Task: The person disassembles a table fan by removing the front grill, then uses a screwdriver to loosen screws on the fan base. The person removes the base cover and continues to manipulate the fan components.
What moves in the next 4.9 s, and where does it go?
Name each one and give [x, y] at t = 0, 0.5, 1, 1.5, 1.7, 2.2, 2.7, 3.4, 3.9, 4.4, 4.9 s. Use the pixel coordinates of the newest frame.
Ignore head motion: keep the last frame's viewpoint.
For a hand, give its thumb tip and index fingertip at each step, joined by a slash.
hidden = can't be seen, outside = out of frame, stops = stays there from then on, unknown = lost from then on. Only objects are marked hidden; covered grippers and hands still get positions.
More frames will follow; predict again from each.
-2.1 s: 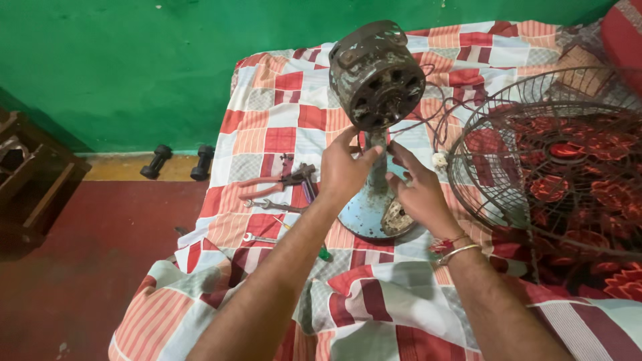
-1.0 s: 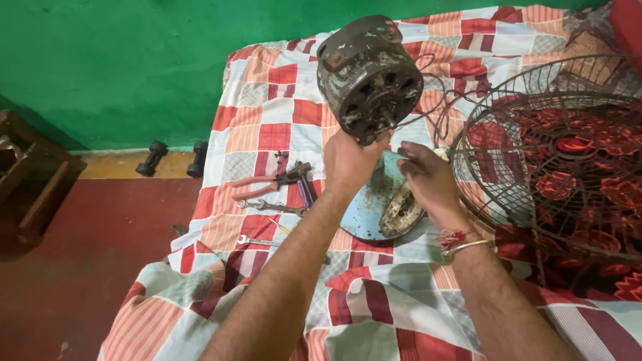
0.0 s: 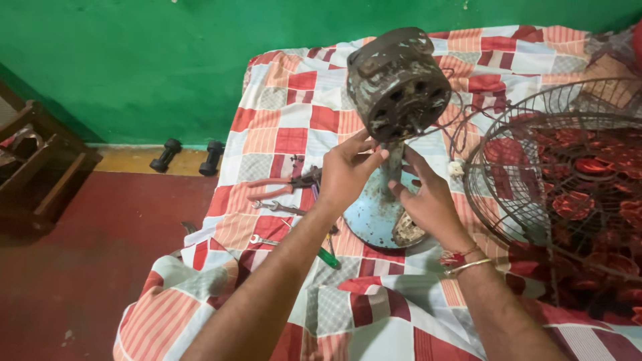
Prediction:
left hand: [386, 151]/[378, 133] [387, 115]/[346, 77] [357, 93]/[352, 67] [362, 138]/[365, 117] [370, 129]/[374, 127] [370, 131]/[371, 125] [369, 150]/[365, 147] [362, 191]/[350, 150] [342, 206]/[336, 177] [353, 209]/[346, 179] [353, 212]/[347, 180]
right hand: [392, 186]/[402, 146] [416, 164]/[435, 116] [424, 156]/[427, 122] [413, 163]/[422, 128] [399, 172]/[409, 137] [399, 171]/[408, 135] [399, 172]/[407, 136] [393, 177]/[403, 146] [392, 181]/[408, 146] [400, 177]/[410, 150] [401, 177]/[411, 152]

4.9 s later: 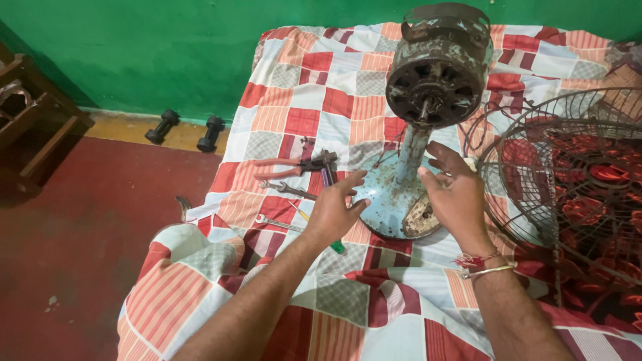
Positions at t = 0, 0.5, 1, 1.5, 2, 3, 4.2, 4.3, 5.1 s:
blue table fan body with motor and round base: [417, 137] [417, 137] [417, 137] [417, 137] [422, 133] [358, 138] [383, 154] [386, 149] [381, 156]
left hand: [368, 203]/[363, 170] [368, 202]/[364, 170] [382, 210]/[377, 160] [404, 160]/[394, 127] [440, 134]/[429, 126] [376, 129]/[369, 125] [378, 118]/[377, 123] [377, 114]/[377, 118] [400, 205]/[377, 177]
right hand: [421, 171]/[434, 147] [420, 172]/[432, 148] [416, 175]/[432, 140] [419, 169]/[423, 139] [434, 185]/[443, 164] [431, 178]/[441, 166] [475, 168]/[493, 179] [475, 157]/[476, 158] [450, 164]/[451, 150]

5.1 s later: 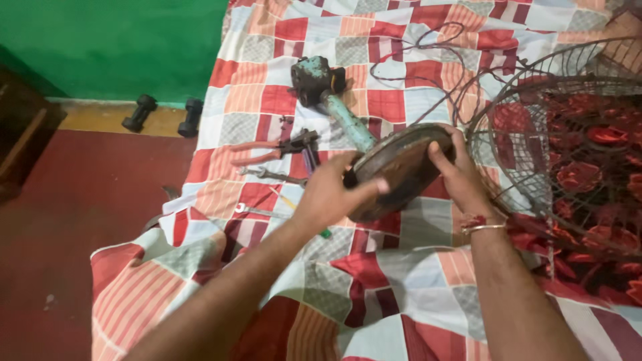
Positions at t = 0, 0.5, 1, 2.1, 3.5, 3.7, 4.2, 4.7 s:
blue table fan body with motor and round base: [361, 136] [361, 133] [361, 139] [368, 148] stops
green-handled screwdriver with yellow shaft: [324, 233] [324, 233] [324, 233] [308, 222] [387, 229] [386, 226] [388, 234] [394, 227]
left hand: [381, 189]/[357, 160] [358, 196]/[344, 155] [356, 209]/[345, 155] [308, 203]/[309, 189] [354, 210]/[337, 204] [361, 200]/[335, 165] [362, 203]/[342, 169] [361, 209]/[341, 171]
right hand: [435, 141]/[437, 126] [432, 143]/[439, 134] [422, 163]/[447, 139] [325, 230]/[322, 222] [394, 243]/[388, 230] [393, 243]/[386, 231] [392, 246]/[394, 231] [394, 240]/[399, 226]

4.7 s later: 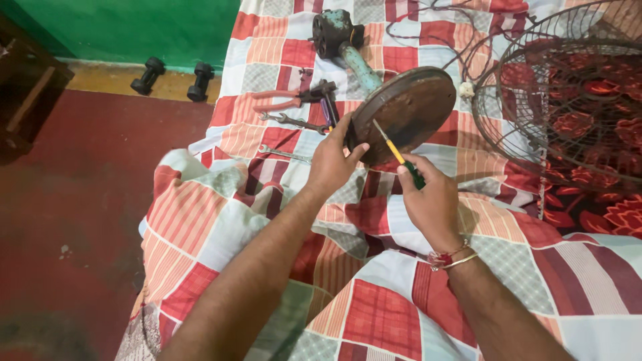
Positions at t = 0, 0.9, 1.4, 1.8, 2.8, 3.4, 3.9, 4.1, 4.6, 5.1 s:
green-handled screwdriver with yellow shaft: [399, 157] [445, 74] [450, 84] [420, 121] [402, 142] [402, 142] [401, 140] [401, 141] [404, 142] [406, 140]
left hand: [367, 148]/[349, 113] [378, 139]/[368, 94] [380, 128]/[362, 81] [371, 134]/[354, 87] [368, 133]/[352, 84] [364, 127]/[354, 84] [362, 127]/[353, 88] [361, 128]/[353, 88] [366, 131]/[360, 84] [368, 130]/[361, 85]
right hand: [399, 168]/[404, 157] [422, 107]/[445, 68] [430, 103]/[455, 90] [422, 135]/[421, 127] [407, 152]/[402, 148] [406, 153]/[401, 148] [406, 152]/[401, 147] [406, 153]/[400, 148] [410, 150]/[402, 140] [409, 151]/[409, 133]

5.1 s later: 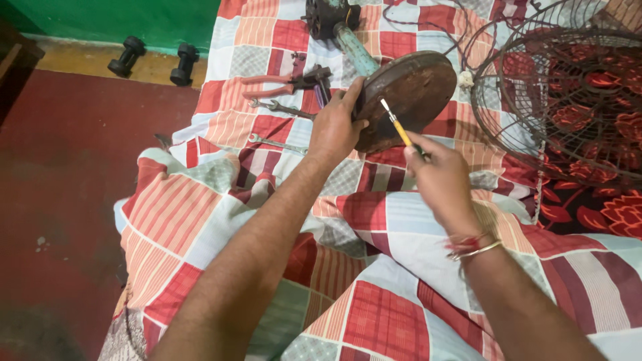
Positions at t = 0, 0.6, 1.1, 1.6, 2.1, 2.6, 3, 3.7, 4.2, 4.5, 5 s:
left hand: [364, 125]/[359, 76] [376, 103]/[365, 71] [372, 103]/[364, 69] [372, 104]/[366, 68] [373, 110]/[367, 72] [371, 114]/[362, 73] [369, 115]/[361, 73] [371, 119]/[359, 73] [368, 119]/[357, 74] [368, 119]/[357, 73] [363, 114]/[359, 74]
right hand: [408, 148]/[409, 129] [409, 150]/[402, 135] [407, 151]/[401, 135] [401, 153]/[402, 127] [409, 155]/[417, 132] [411, 153]/[418, 137] [411, 144]/[423, 142] [410, 143]/[423, 146] [401, 153]/[422, 136] [408, 146]/[423, 152] [409, 144]/[418, 155]

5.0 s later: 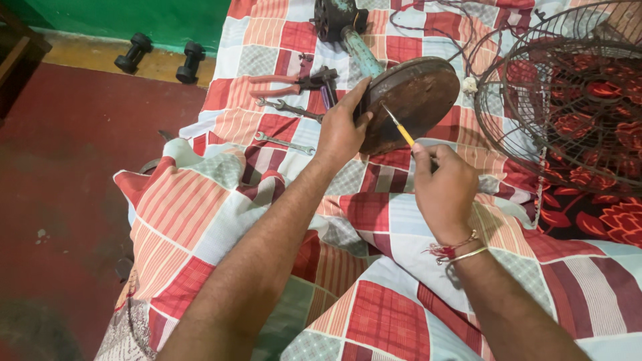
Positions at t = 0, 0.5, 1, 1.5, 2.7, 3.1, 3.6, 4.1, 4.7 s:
right hand: [415, 144]/[424, 155] [415, 145]/[421, 146] [411, 146]/[426, 144] [408, 148]/[430, 139] [411, 152]/[421, 139] [414, 145]/[427, 142] [410, 146]/[425, 138] [421, 138]/[427, 143] [427, 138]/[423, 160]

